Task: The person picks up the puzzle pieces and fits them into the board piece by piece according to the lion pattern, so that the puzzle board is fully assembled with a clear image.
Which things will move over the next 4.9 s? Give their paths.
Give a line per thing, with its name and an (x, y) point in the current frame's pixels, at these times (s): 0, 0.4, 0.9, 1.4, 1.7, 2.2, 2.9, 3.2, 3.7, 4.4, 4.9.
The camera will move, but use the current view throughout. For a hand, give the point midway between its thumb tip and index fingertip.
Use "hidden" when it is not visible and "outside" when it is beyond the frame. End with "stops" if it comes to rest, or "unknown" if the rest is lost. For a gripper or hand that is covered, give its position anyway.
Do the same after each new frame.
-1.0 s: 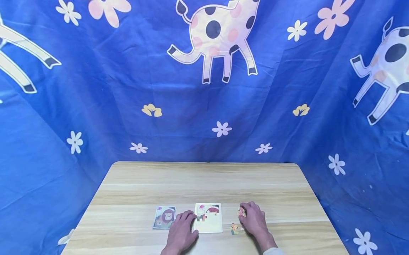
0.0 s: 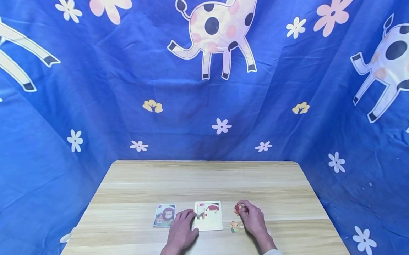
red lion-mane puzzle piece: (238, 209) (232, 211) (223, 212) (215, 213) (210, 213) (207, 213) (208, 216) stops
right hand: (228, 208) (223, 210) (213, 210) (206, 211) (201, 210) (198, 210) (196, 217) (196, 218) (196, 216) (214, 214) (225, 214)

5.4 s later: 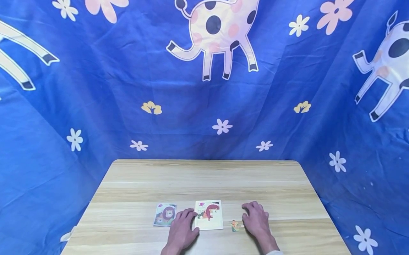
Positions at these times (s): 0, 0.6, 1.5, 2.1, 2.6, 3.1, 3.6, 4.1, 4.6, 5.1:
lion-face puzzle piece: hidden (253, 211) (251, 211) (246, 211) (237, 211) (226, 211) (219, 212) (216, 213) stops
right hand: (232, 211) (242, 211) (242, 211) (238, 211) (229, 210) (218, 210) (211, 211) (207, 212) (208, 213) (204, 216)

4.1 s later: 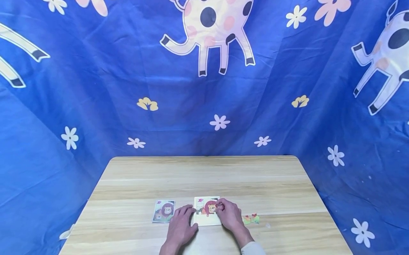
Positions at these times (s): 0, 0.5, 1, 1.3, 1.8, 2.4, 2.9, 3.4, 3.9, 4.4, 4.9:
orange lion-cub puzzle piece: (233, 221) (233, 221) (233, 221) (233, 221) (233, 221) (233, 221) (235, 220) (232, 222) (224, 219) (216, 219) (207, 218)
right hand: (205, 208) (205, 208) (202, 212) (204, 211) (213, 214) (221, 220) (222, 221) (221, 220) (214, 216) (206, 216) (197, 215)

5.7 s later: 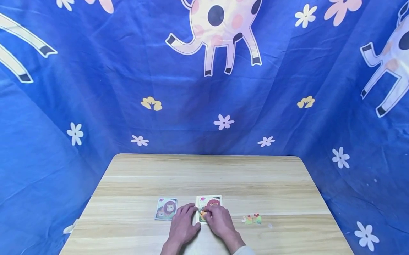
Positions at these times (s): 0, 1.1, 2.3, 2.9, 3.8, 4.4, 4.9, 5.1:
right hand: (193, 214) (192, 216) (215, 217) (231, 219) (236, 221) (238, 220) (235, 218) (231, 217)

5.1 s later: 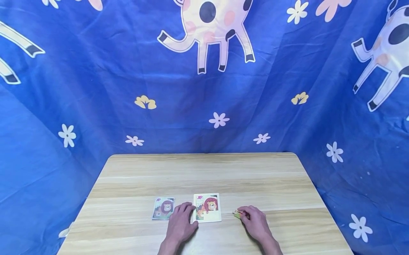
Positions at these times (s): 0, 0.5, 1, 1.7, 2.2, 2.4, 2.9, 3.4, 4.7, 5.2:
yellow and green puzzle piece: (238, 214) (226, 213) (217, 215) (210, 216) stops
right hand: (228, 214) (216, 213) (208, 215) (200, 214) (198, 213) (197, 213) (195, 217) (200, 214) (227, 216) (236, 215)

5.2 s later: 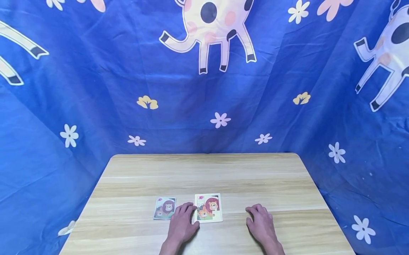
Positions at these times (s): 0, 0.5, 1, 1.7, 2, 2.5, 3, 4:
green puzzle piece with red tips: hidden (256, 215) (257, 216) (252, 215) (248, 213) (237, 213) (226, 213) (217, 215)
right hand: (236, 215) (242, 216) (245, 215) (240, 215) (237, 215) (226, 214) (215, 216) (206, 215)

